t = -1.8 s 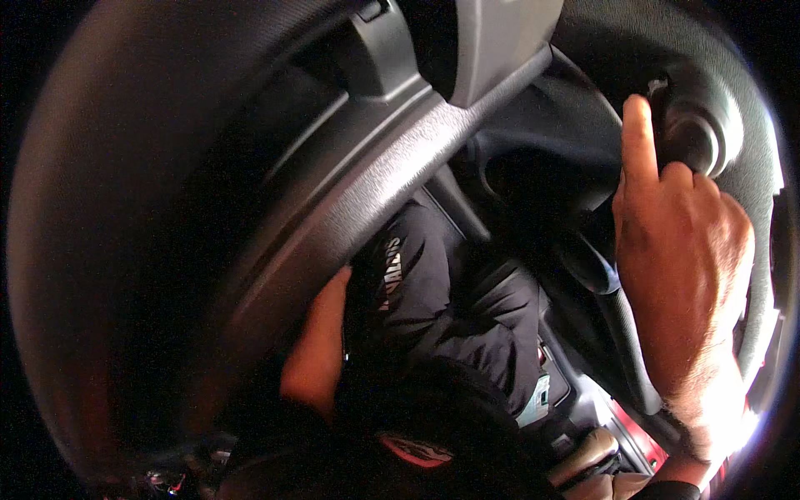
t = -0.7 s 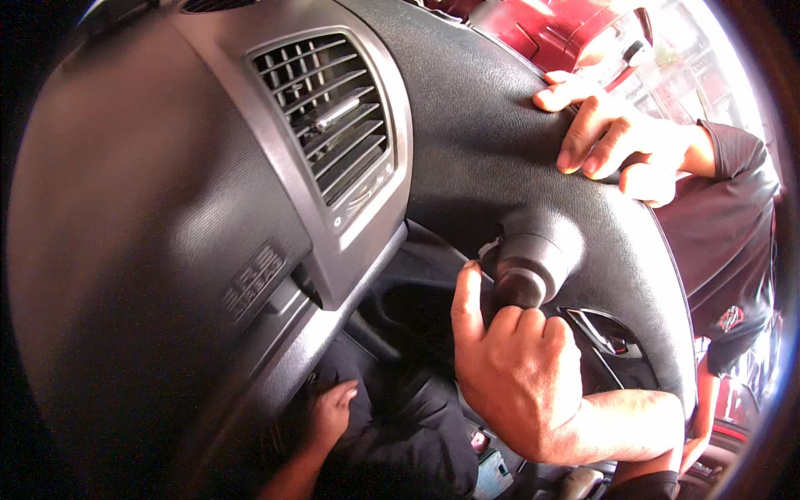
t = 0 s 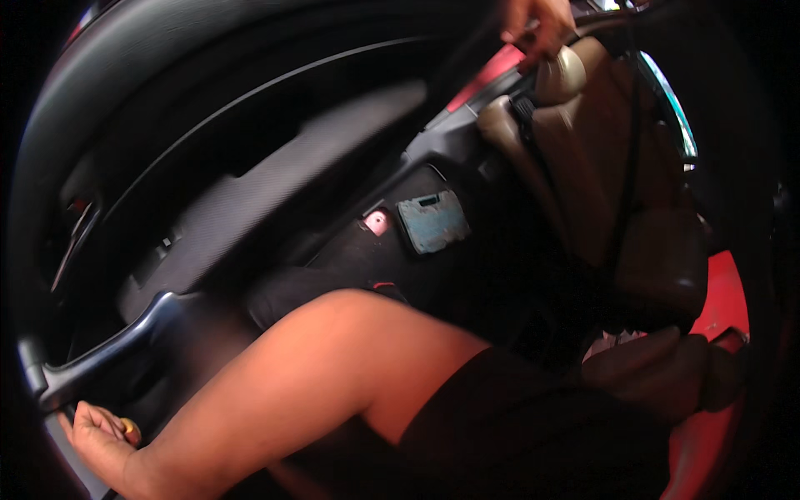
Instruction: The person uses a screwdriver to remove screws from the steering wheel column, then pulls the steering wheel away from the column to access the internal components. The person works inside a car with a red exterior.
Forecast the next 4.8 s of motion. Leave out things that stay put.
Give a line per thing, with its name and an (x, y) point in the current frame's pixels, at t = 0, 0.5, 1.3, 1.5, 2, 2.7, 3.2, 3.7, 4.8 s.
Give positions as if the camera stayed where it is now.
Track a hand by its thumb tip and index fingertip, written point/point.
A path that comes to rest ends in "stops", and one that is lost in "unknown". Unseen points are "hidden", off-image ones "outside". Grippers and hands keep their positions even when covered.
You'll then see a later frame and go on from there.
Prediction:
teal socket set case: (432, 222) (432, 222) (432, 222) (432, 222) (432, 222) (435, 239) (430, 243) (430, 240) (447, 235)
stubby orange screwdriver handle: (129, 432) (212, 366) (393, 235) (453, 216) (520, 200) (497, 234) (497, 234) hidden hidden
left hand: (260, 394)/(253, 382) (185, 421)/(169, 403) (403, 244)/(393, 218) (421, 220)/(425, 183) (380, 206)/(378, 181) (387, 214)/(376, 215) (413, 211)/(405, 214) (395, 221)/(392, 221) (359, 258)/(357, 260)
right hand: (119, 407)/(92, 396) (189, 488)/(181, 468) (392, 217)/(382, 231) (434, 210)/(423, 220) (476, 246)/(484, 252) (408, 239)/(410, 231) (412, 250)/(411, 247) (486, 222)/(486, 209) (421, 226)/(423, 229)

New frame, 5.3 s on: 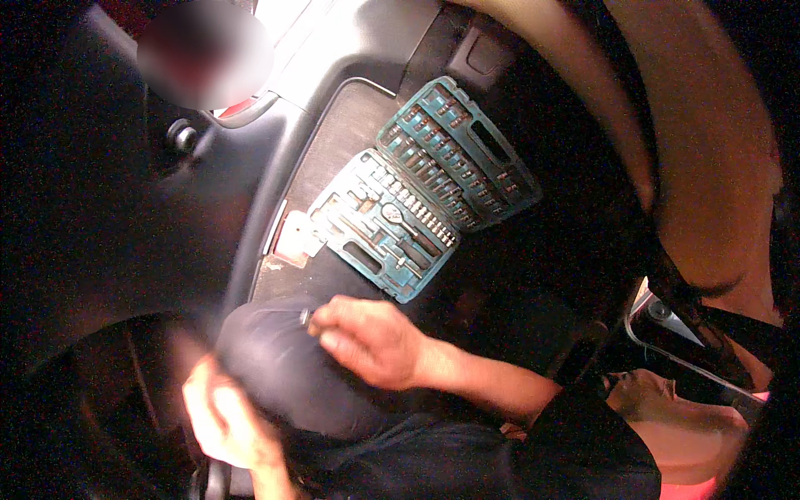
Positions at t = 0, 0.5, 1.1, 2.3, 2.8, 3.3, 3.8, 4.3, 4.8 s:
metal socket extension with bit: (306, 319) (274, 334) (312, 288) (158, 464) outside outside outside stops
left hand: (219, 379)/(202, 355) (264, 343)/(271, 332) (291, 332)/(282, 314) (173, 482)/(167, 482) outside outside outside outside outside
right hand: (323, 343)/(316, 326) (455, 163)/(458, 159) (383, 223)/(398, 224) (152, 450)/(137, 439) outside outside outside stops

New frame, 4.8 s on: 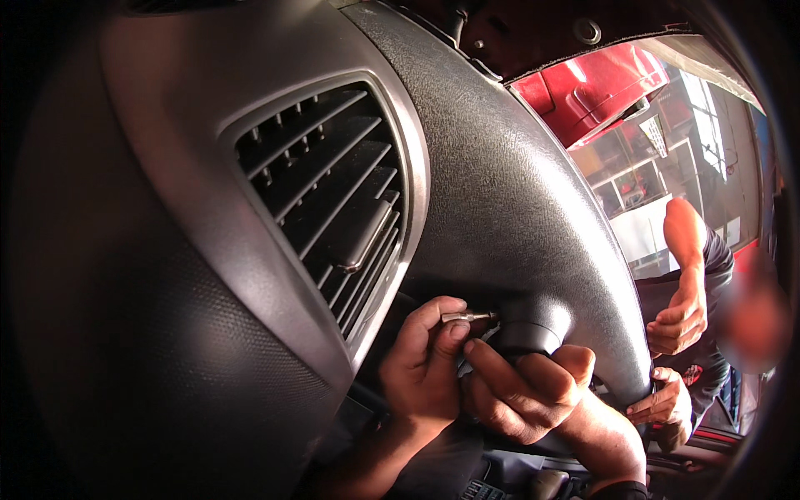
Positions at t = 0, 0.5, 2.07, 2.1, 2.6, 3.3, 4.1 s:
left hand: (457, 323)/(455, 303) (456, 310)/(462, 307) (451, 316)/(438, 293) (451, 318)/(437, 295) (457, 318)/(444, 302) (455, 307)/(457, 286) (444, 302)/(445, 282)

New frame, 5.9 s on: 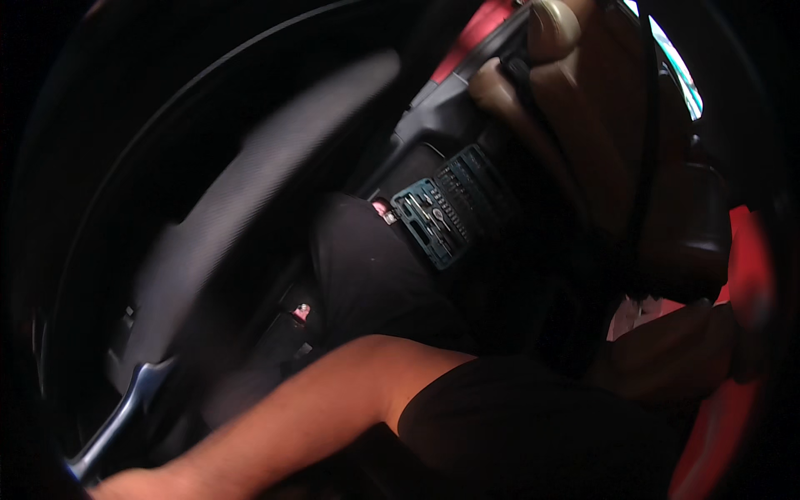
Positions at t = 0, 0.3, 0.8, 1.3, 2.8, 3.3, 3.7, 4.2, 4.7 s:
stubby orange screwdriver handle: hidden hidden hidden hidden (399, 238) (301, 278) (255, 466) hidden hidden
thin metal screwdriver shaft: hidden hidden hidden hidden (400, 279) (264, 387) (143, 474) (102, 472) (124, 491)
left hand: (107, 455)/(104, 455) (288, 355)/(282, 354) (222, 416)/(218, 411) (236, 442)/(230, 438) (386, 309)/(362, 299) (266, 355)/(253, 341) (154, 479)/(137, 475) (117, 480)/(111, 480) (133, 492)/(122, 496)
right hand: outside (308, 366)/(300, 349) (497, 252)/(506, 249) (488, 250)/(498, 241) (404, 256)/(398, 236) (311, 293)/(298, 283) (270, 474)/(227, 448) unknown

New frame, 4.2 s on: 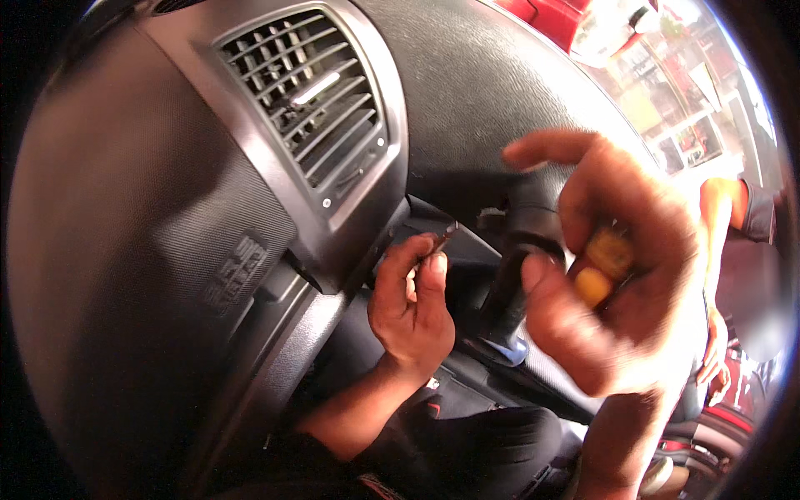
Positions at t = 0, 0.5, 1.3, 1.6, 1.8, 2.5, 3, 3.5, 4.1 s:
thin metal screwdriver shaft: (442, 239) (449, 290) (472, 237) (495, 242) (504, 242) (509, 247) (513, 244) (505, 235) (503, 241)
left hand: (432, 261)/(425, 242) (446, 304)/(431, 270) (456, 257)/(434, 231) (471, 247)/(472, 236) (481, 238)/(485, 232) (492, 249)/(493, 239) (501, 241)/(500, 242) (494, 238)/(495, 224) (495, 245)/(496, 234)
right hand: (561, 277)/(602, 245) (524, 302)/(531, 287) (544, 325)/(569, 341) (542, 325)/(568, 338) (538, 303)/(552, 314) (540, 302)/(559, 313) (550, 309)/(572, 325) (541, 310)/(555, 319) (541, 301)/(557, 311)

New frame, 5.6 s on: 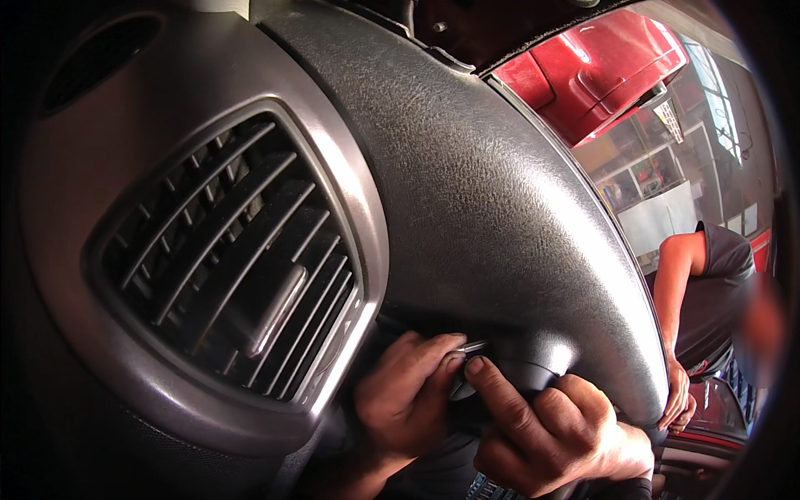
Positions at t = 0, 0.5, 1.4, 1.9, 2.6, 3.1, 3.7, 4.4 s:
right hand: (507, 420)/(534, 445) (504, 408)/(529, 424) (507, 416)/(531, 425) (510, 419)/(535, 424) (509, 419)/(528, 425) (508, 416)/(526, 420) stops

